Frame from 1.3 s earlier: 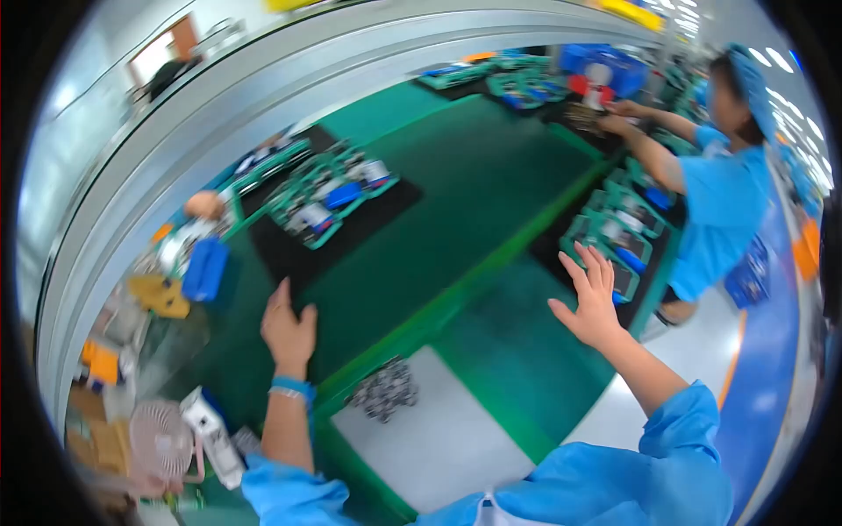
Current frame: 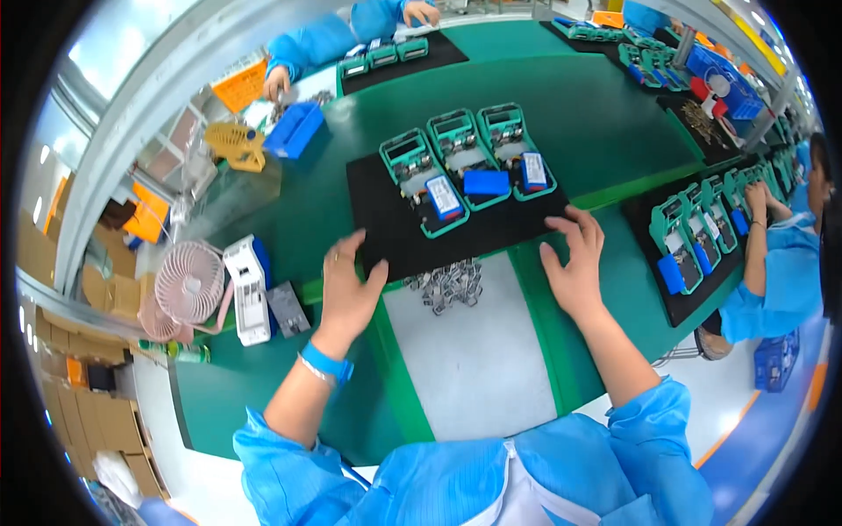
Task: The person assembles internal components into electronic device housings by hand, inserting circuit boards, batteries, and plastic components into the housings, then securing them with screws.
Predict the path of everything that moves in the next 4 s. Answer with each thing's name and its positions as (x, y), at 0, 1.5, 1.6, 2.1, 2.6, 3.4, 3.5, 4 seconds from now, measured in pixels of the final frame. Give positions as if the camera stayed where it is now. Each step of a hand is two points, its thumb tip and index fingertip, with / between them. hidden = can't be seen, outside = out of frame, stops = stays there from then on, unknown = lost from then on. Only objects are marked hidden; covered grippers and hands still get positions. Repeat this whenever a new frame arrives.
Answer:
blue battery pack: (443, 197) (403, 197) (405, 195) (399, 197) hidden hidden hidden hidden
small black component: hidden (505, 294) (505, 294) (500, 287) (441, 169) (433, 168) (433, 166) hidden
left hand: (384, 265)/(364, 233) (456, 228)/(430, 196) (458, 229)/(433, 196) (459, 230)/(438, 195) (460, 232)/(430, 190) (460, 233)/(438, 199) (458, 234)/(438, 199) (431, 239)/(417, 202)
right hand: (543, 250)/(547, 229) (517, 299)/(523, 296) (517, 299)/(522, 295) (525, 294)/(522, 290) (450, 175)/(449, 172) (450, 173)/(445, 169) (449, 170)/(442, 165) (476, 239)/(481, 232)

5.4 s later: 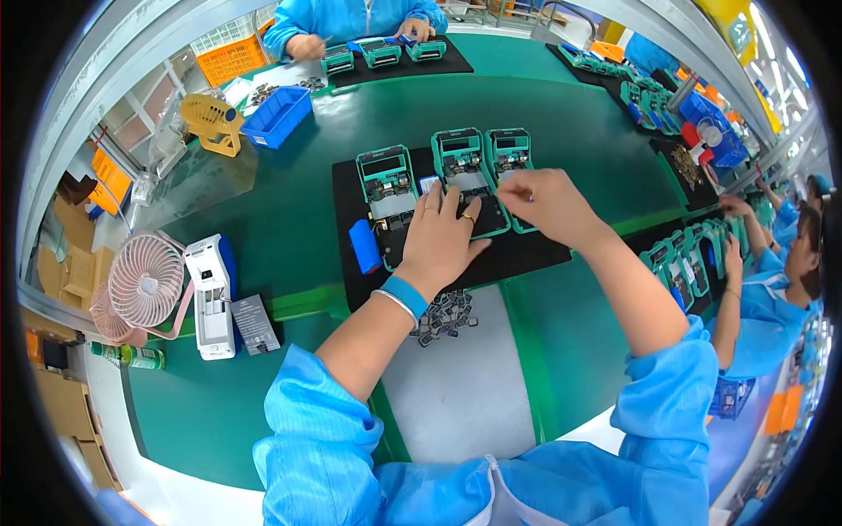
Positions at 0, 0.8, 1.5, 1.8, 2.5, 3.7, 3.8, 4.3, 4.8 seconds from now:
small black component: (499, 192) (473, 181) hidden hidden hidden hidden hidden hidden hidden
small black component: hidden hidden (474, 322) (476, 321) (488, 326) (541, 235) (544, 197) (526, 186) (525, 184)
left hand: (485, 243)/(473, 199) (479, 252)/(475, 212) (474, 250)/(470, 211) (469, 251)/(467, 211) (545, 225)/(548, 190) (521, 242)/(517, 203) (525, 248)/(522, 208) (530, 252)/(528, 210) (530, 250)/(529, 210)
right hand: (501, 207)/(505, 208) (488, 195)/(487, 189) (487, 239)/(494, 235) (482, 330)/(485, 319) (501, 343)/(492, 337) (549, 246)/(549, 242) (551, 212)/(551, 207) (536, 197)/(536, 194) (538, 199)/(536, 194)

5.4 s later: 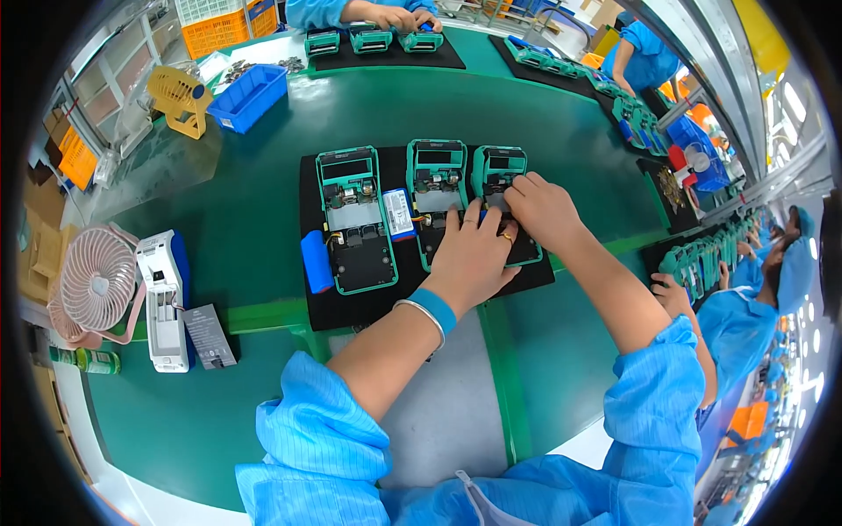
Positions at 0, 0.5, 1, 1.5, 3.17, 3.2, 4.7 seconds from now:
black tray with three green housings: (424, 229) (424, 229) (424, 229) (426, 224) (459, 205) stops
black tray with three green housings: (382, 49) (382, 49) (382, 49) (382, 49) (382, 49) (382, 49) (232, 148)
blue battery pack: (316, 262) (316, 262) (316, 262) (320, 262) (392, 247) stops
left hand: (510, 266)/(511, 223) (511, 267)/(511, 225) (367, 281)/(357, 251) (304, 268)/(303, 262) (222, 134)/(230, 126) (226, 132)/(233, 124) (192, 194)/(184, 167)
right hand: (518, 212)/(518, 205) (520, 198)/(517, 188) (550, 248)/(553, 240) (527, 256)/(531, 240) (325, 180)/(328, 141) (327, 172)/(332, 135) (228, 226)/(229, 215)

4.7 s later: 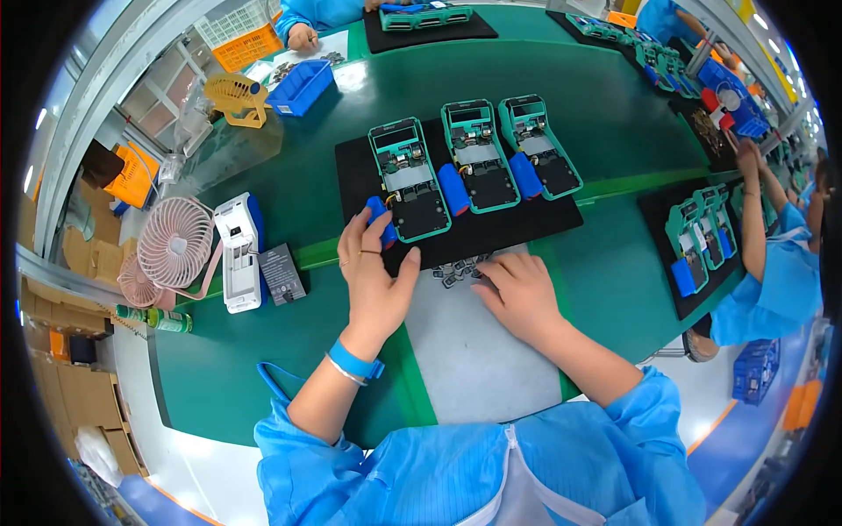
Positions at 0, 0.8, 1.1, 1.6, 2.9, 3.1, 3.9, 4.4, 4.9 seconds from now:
small black component: hidden (483, 280) (468, 232) (414, 165) hidden hidden hidden hidden hidden
small black component: hidden hidden hidden hidden hidden hidden (437, 280) (488, 148) (469, 151)
left hand: (411, 254)/(386, 215) (434, 226)/(412, 193) (433, 227)/(413, 193) (441, 229)/(418, 195) (432, 230)/(411, 195) (416, 230)/(397, 193) (476, 214)/(471, 173) (495, 219)/(487, 177) (492, 218)/(483, 176)
right hand: (482, 289)/(482, 274) (506, 294)/(502, 287) (481, 237)/(483, 233) (425, 166)/(427, 166) (444, 179)/(450, 173) (490, 264)/(493, 258) (452, 309)/(453, 302) (495, 156)/(493, 149) (482, 163)/(482, 158)

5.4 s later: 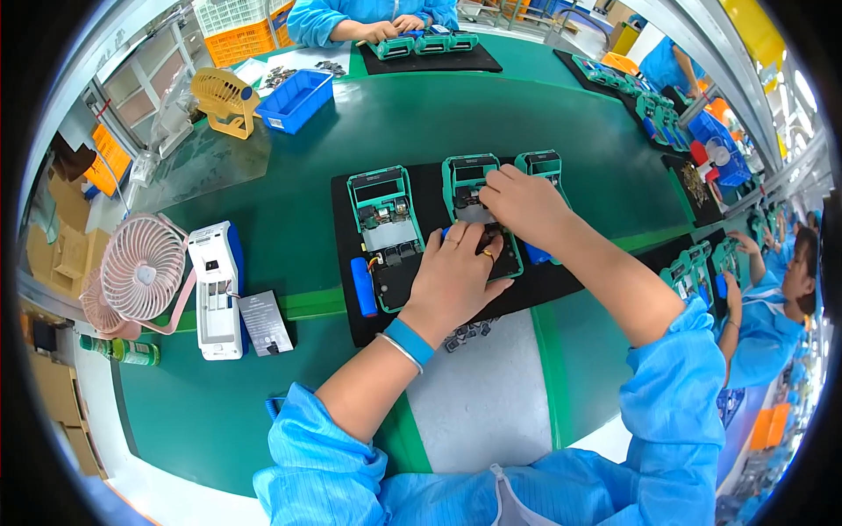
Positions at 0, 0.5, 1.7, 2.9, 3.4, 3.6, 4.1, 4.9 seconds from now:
black tray with three green housings: (447, 243) (447, 243) (447, 243) (447, 243) (447, 243) (447, 243) (461, 242) (481, 246)
small black component: hidden hidden (482, 332) (533, 199) (529, 188) (527, 187) hidden hidden
left hand: (503, 281)/(496, 239) (497, 272)/(493, 234) (548, 263)/(552, 225) (536, 275)/(543, 234) (534, 274)/(540, 235) unknown
right hand: (496, 208)/(494, 202) (497, 309)/(505, 304) (497, 352)/(497, 344) (546, 215)/(546, 210) (544, 206)/(542, 200) (539, 203)/(538, 196) (574, 260)/(573, 254) (599, 297)/(603, 284)

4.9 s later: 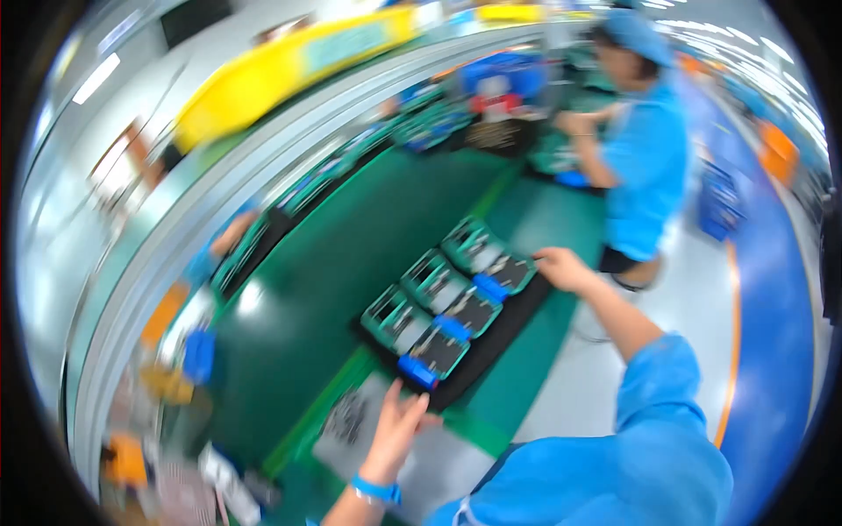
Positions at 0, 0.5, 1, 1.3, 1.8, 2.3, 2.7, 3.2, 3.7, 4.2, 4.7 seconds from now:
black tray with three green housings: (454, 313) (449, 297) (459, 291) (451, 296) stops
black tray with three green housings: (247, 256) (247, 256) (247, 256) (247, 256) (247, 256) (247, 256) (247, 256) (247, 256) (247, 256) (214, 310) (219, 317)
left hand: (423, 398)/(395, 383) (391, 402)/(391, 382) (362, 429)/(368, 413) (352, 463)/(358, 445) (350, 459)/(359, 458) outside/(177, 506) unknown
right hand: (537, 266)/(531, 259) (405, 371)/(396, 357) (420, 364)/(410, 355) (405, 377)/(387, 363) (307, 402)/(294, 383) (307, 400)/(296, 380) (305, 401)/(294, 382) (306, 402)/(295, 383) (311, 402)/(298, 383) (275, 325)/(277, 305) (270, 321)/(276, 299)

